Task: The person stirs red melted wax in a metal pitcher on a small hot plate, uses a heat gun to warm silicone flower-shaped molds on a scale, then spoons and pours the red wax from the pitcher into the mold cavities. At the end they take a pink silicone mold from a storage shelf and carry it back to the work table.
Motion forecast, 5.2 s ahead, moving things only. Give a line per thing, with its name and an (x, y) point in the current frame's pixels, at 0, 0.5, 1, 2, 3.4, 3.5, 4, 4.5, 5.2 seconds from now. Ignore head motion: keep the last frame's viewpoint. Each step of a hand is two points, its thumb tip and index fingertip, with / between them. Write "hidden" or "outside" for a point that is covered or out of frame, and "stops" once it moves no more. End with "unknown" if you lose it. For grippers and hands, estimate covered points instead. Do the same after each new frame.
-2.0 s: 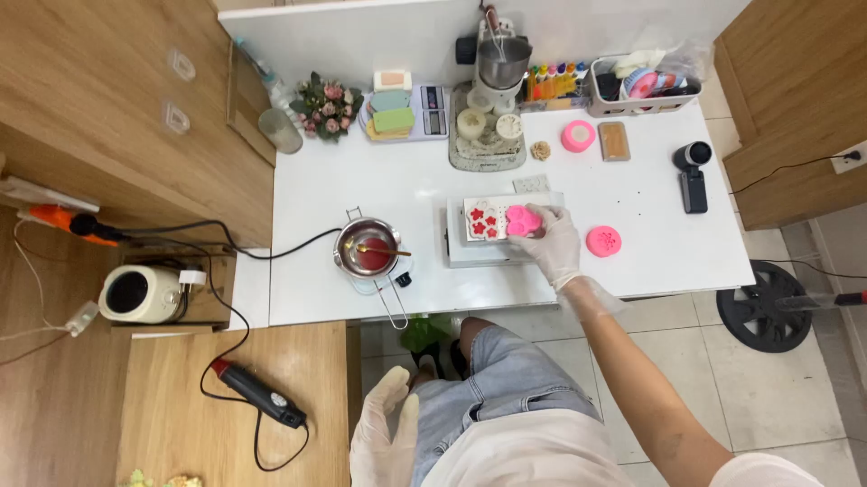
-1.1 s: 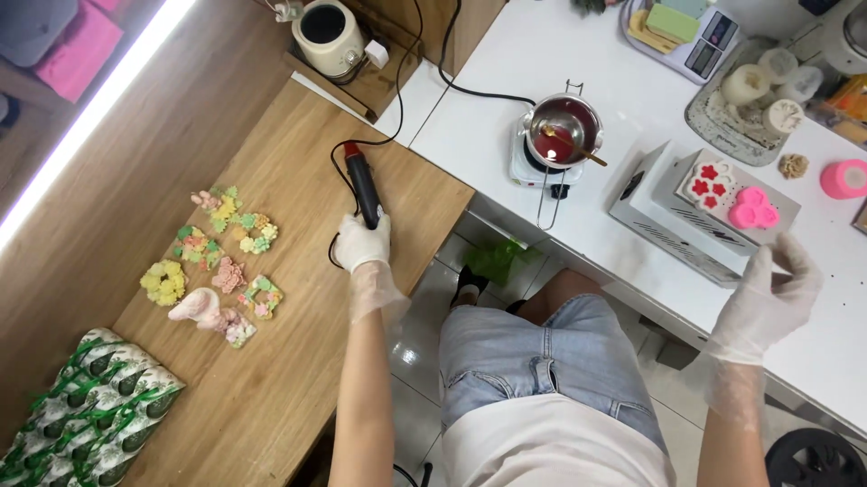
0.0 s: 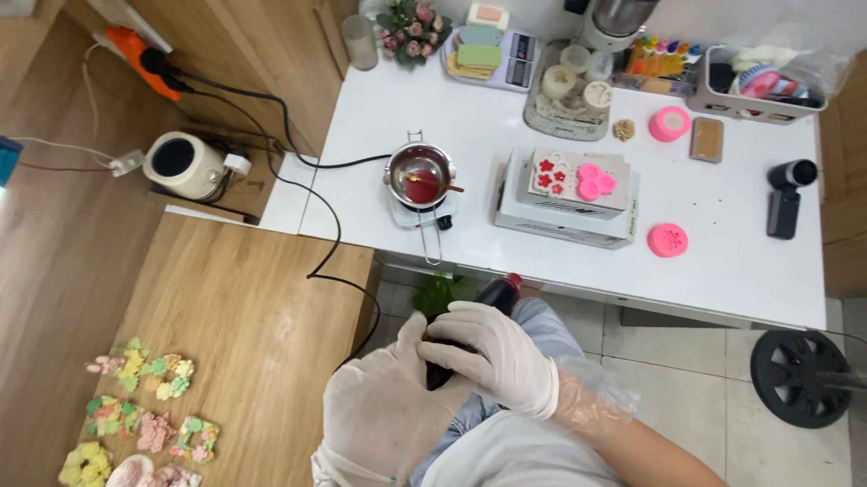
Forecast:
black heat gun with red nozzle: (474, 325) (557, 284) (514, 97) (504, 99) (495, 107) (487, 108) (502, 108) (482, 95) (508, 158)
left hand: (471, 376)/(421, 352) (465, 311)/(451, 276) (394, 167)/(383, 142) (386, 152)/(370, 129) (390, 146)/(374, 123) (391, 148)/(374, 123) (384, 149)/(368, 126) (365, 162)/(349, 139) (389, 217)/(382, 195)
right hand: (448, 384)/(421, 343) (522, 286)/(547, 253) (516, 64)/(552, 49) (521, 78)/(565, 61) (518, 76)/(545, 65) (514, 80)/(533, 69) (527, 77)/(567, 60) (485, 73)/(538, 51) (510, 147)/(535, 124)

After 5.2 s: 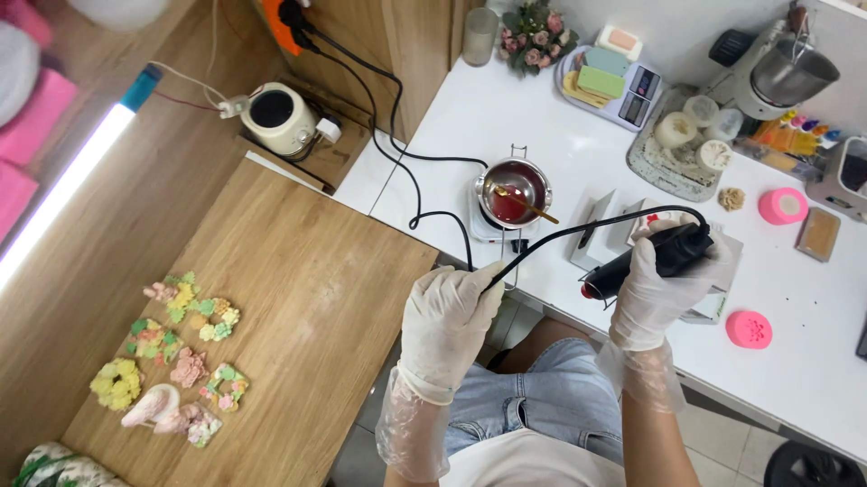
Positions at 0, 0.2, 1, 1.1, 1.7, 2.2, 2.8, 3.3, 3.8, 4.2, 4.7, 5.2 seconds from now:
black heat gun with red nozzle: (645, 262) (649, 271) (695, 284) (695, 291) (734, 303) (708, 286) (847, 300) (812, 247) (781, 260) (764, 258) stops
left hand: (499, 287)/(501, 264) (502, 299)/(497, 275) (520, 312)/(511, 288) (520, 312)/(512, 284) (588, 381)/(558, 284) (733, 444)/(757, 317) (594, 337)/(573, 298) (541, 224)/(559, 200) (537, 242)/(563, 230) (537, 257)/(559, 248) (530, 259)/(554, 248) (529, 258)/(552, 247)
right hand: (638, 241)/(679, 230) (636, 249)/(683, 240) (647, 275)/(711, 252) (647, 280)/(715, 258) (680, 288)/(758, 273) (678, 277)/(730, 261) outside (819, 229)/outside (828, 239)/(831, 238) (791, 241)/(805, 233) stops

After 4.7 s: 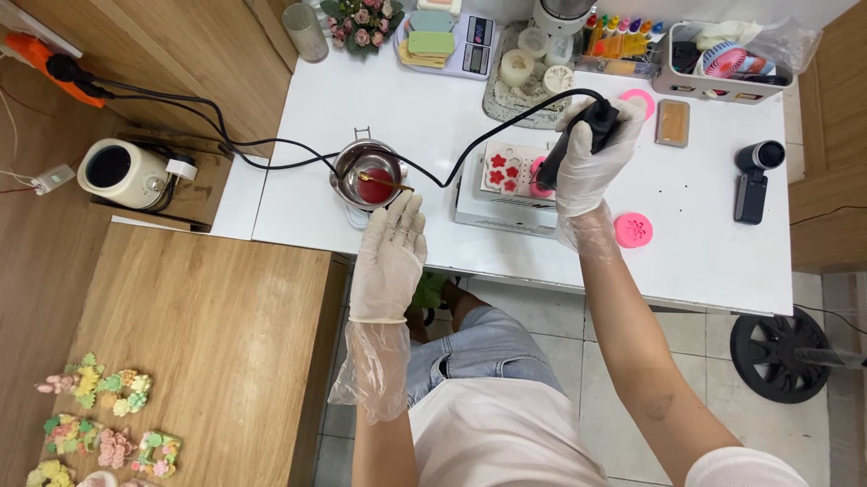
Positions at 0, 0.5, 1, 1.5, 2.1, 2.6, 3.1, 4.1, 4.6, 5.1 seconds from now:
left hand: (377, 213)/(405, 197) (376, 213)/(402, 196) (373, 211)/(398, 196) (369, 210)/(393, 194) stops
right hand: (579, 121)/(601, 109) (581, 117)/(599, 105) (595, 105)/(611, 94) (587, 105)/(600, 91) (593, 93)/(607, 89) (608, 91)/(614, 90) (605, 95)/(616, 92) (597, 102)/(609, 97) (576, 113)/(601, 101) (567, 137)/(590, 105)

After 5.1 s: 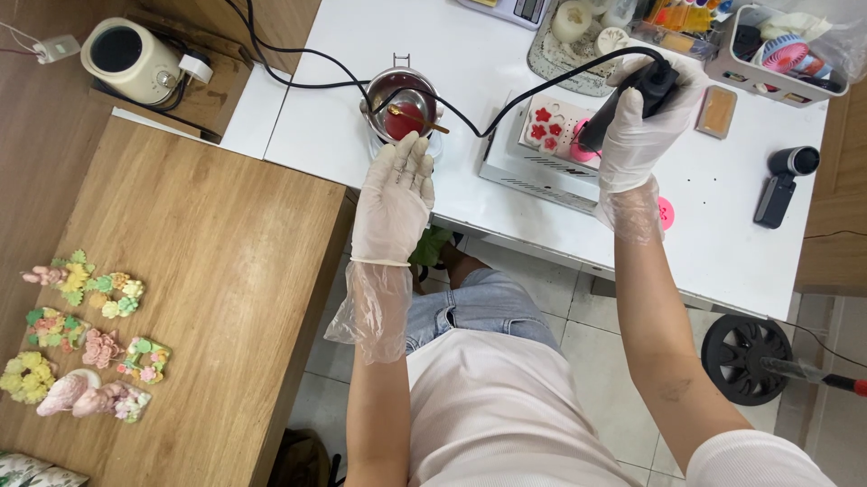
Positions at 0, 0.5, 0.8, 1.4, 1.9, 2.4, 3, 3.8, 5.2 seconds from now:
black heat gun with red nozzle: (625, 107) (627, 123) (537, 201) (532, 193) (535, 186) (554, 174) (664, 98) (651, 103) (647, 109)
left hand: (385, 150)/(411, 136) (412, 155)/(434, 138) (416, 155)/(435, 146) (391, 148)/(413, 138) (392, 152)/(413, 141) (396, 147)/(425, 135) (420, 91)/(456, 63) (438, 107)/(485, 76) (414, 134)/(467, 106)
right hand: (628, 95)/(656, 62) (614, 125)/(655, 89) (497, 243)/(522, 187) (504, 219)/(506, 191) (501, 223)/(510, 185) (506, 207)/(542, 152) (679, 72)/(710, 53) (683, 61)/(699, 55) (680, 65)/(692, 64)

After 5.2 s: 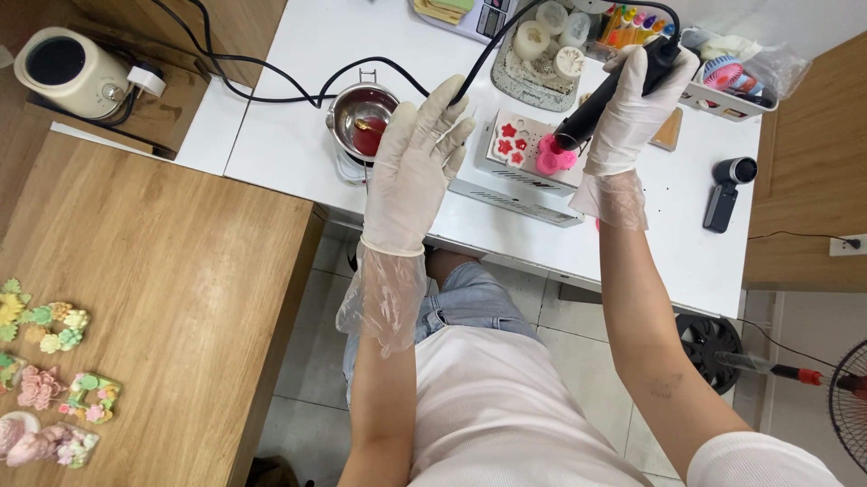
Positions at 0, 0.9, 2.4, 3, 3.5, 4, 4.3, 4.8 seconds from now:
black heat gun with red nozzle: (614, 95) (613, 77) (592, 35) (595, 42) (586, 34) (591, 29) (597, 46) (595, 46)
left hand: (405, 109)/(454, 85) (403, 117)/(450, 103) (360, 105)/(385, 91) (364, 105)/(392, 94) (355, 111)/(396, 93) (362, 102)/(405, 93) (364, 101)/(406, 92) (371, 96)/(412, 85)
right hand: (641, 52)/(651, 53) (633, 46)/(651, 41) (620, 49)/(639, 42) (620, 58)/(643, 48) (614, 45)/(622, 36) (613, 32)/(629, 25) (618, 40)/(633, 34) (613, 32)/(635, 23)

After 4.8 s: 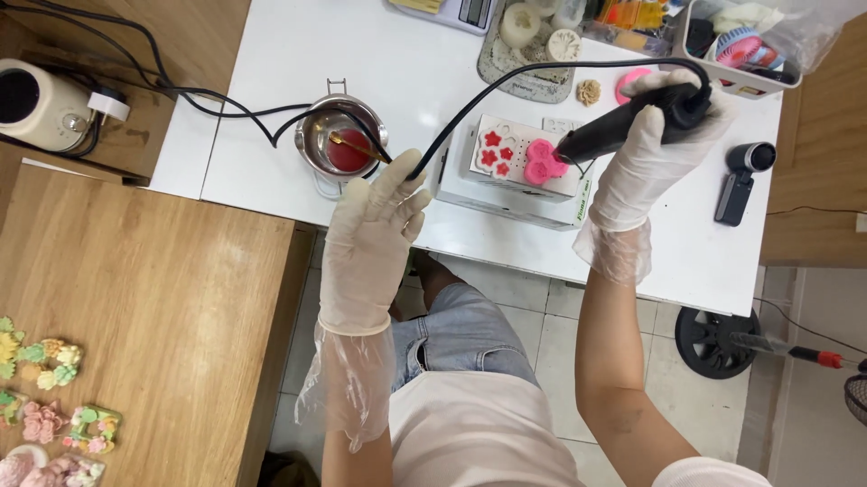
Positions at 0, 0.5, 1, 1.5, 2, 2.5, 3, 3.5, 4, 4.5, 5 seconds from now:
black heat gun with red nozzle: (626, 124) (602, 161) (338, 314) (226, 341) (232, 366) (168, 337) (124, 303) (146, 312) stops
left hand: (349, 189)/(402, 163) (354, 212)/(390, 175) (199, 391)/(210, 351) (80, 438)/(74, 426) (193, 395)/(225, 358) (158, 329)/(159, 342) (131, 292)/(54, 321) (160, 364)/(156, 315) (413, 330)/(360, 277) (355, 207)/(376, 216) (358, 189)/(382, 215)
right hand: (647, 104)/(673, 88) (577, 150)/(632, 131) (294, 396)/(261, 414) (241, 451)/(201, 465) (275, 431)/(243, 444) (319, 377)/(269, 349) (362, 312)/(343, 264) (377, 301)/(375, 278) (411, 286)/(406, 261) (432, 248)/(437, 217) (433, 241)/(435, 209)

